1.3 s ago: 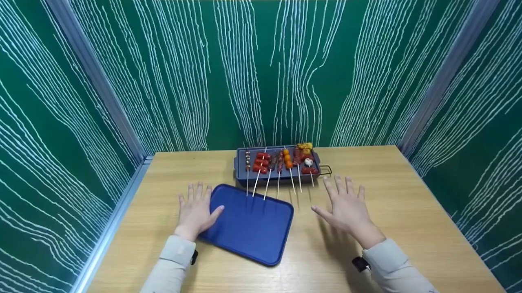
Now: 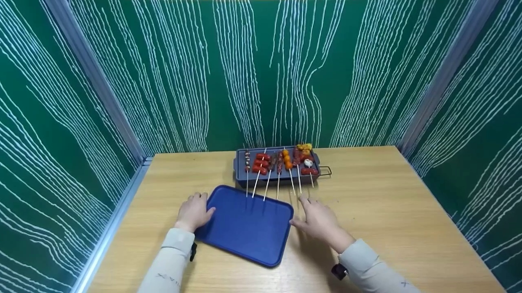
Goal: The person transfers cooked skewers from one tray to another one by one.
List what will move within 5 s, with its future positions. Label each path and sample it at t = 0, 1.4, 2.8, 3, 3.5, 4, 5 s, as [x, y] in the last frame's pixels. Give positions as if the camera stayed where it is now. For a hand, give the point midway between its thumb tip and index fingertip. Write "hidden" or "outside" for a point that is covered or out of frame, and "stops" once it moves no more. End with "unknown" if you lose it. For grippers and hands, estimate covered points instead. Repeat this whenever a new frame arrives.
blue plastic tray: [245, 225] [246, 225] [250, 226] [252, 225] [257, 226] [263, 227] [272, 228]
left hand: [221, 199] [217, 206] [220, 212] [222, 214] [225, 216] [229, 219] [236, 224]
right hand: [306, 206] [298, 230] [304, 224] [306, 225] [313, 223] [319, 221] [328, 220]

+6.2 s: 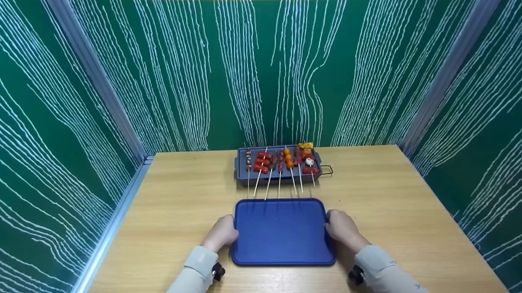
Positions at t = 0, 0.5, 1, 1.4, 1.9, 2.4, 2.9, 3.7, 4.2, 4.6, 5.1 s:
right hand: [337, 222] [340, 214] [342, 193] [339, 183] [334, 175] [328, 172] [324, 175] [320, 178] [319, 178] [317, 173] [318, 172]

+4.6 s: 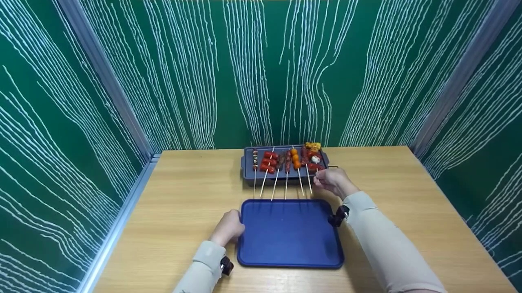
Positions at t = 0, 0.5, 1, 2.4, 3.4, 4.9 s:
mixed skewer with yellow, red and white pieces: [315, 159] [315, 159] [317, 157] [319, 157] [324, 161] [328, 181]
right hand: [325, 174] [326, 173] [328, 173] [334, 176] [338, 183] [343, 207]

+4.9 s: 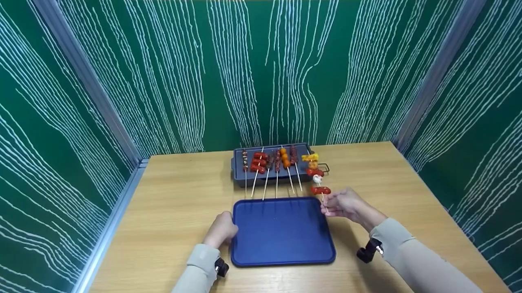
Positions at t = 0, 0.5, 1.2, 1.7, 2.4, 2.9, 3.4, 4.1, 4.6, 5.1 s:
mixed skewer with yellow, red and white pieces: [316, 177] [316, 186] [318, 198] [317, 207] [315, 218] [315, 220] [314, 222] stops
right hand: [332, 202] [333, 212] [335, 227] [334, 237] [333, 247] [334, 248] [335, 250] [336, 250] [337, 240] [333, 213]

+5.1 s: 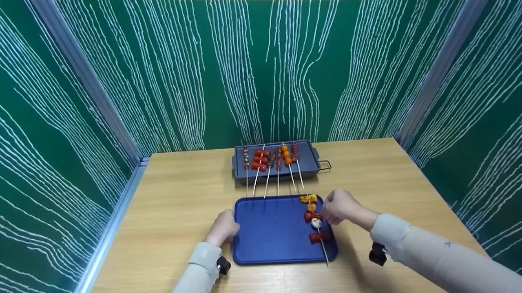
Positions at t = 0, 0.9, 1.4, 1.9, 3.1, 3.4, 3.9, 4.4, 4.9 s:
red meat skewer: [297, 160] [297, 160] [297, 160] [297, 160] [297, 159] [297, 160] [297, 158] [299, 153] [303, 149]
right hand: [335, 211] [326, 179] [319, 170] [314, 171] [310, 177] [308, 178] [308, 174] [309, 169] [312, 167]

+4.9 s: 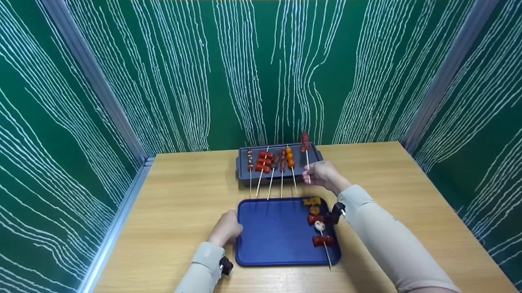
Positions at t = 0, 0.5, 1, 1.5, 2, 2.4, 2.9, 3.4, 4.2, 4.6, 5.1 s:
red meat skewer: [307, 151] [309, 150] [310, 152] [311, 154] [314, 157] [315, 162] [315, 168] [312, 174] [312, 188] [313, 195] [311, 204]
right hand: [316, 169] [318, 169] [319, 171] [321, 174] [324, 177] [325, 182] [326, 190] [326, 199] [326, 212] [329, 222] [326, 231]

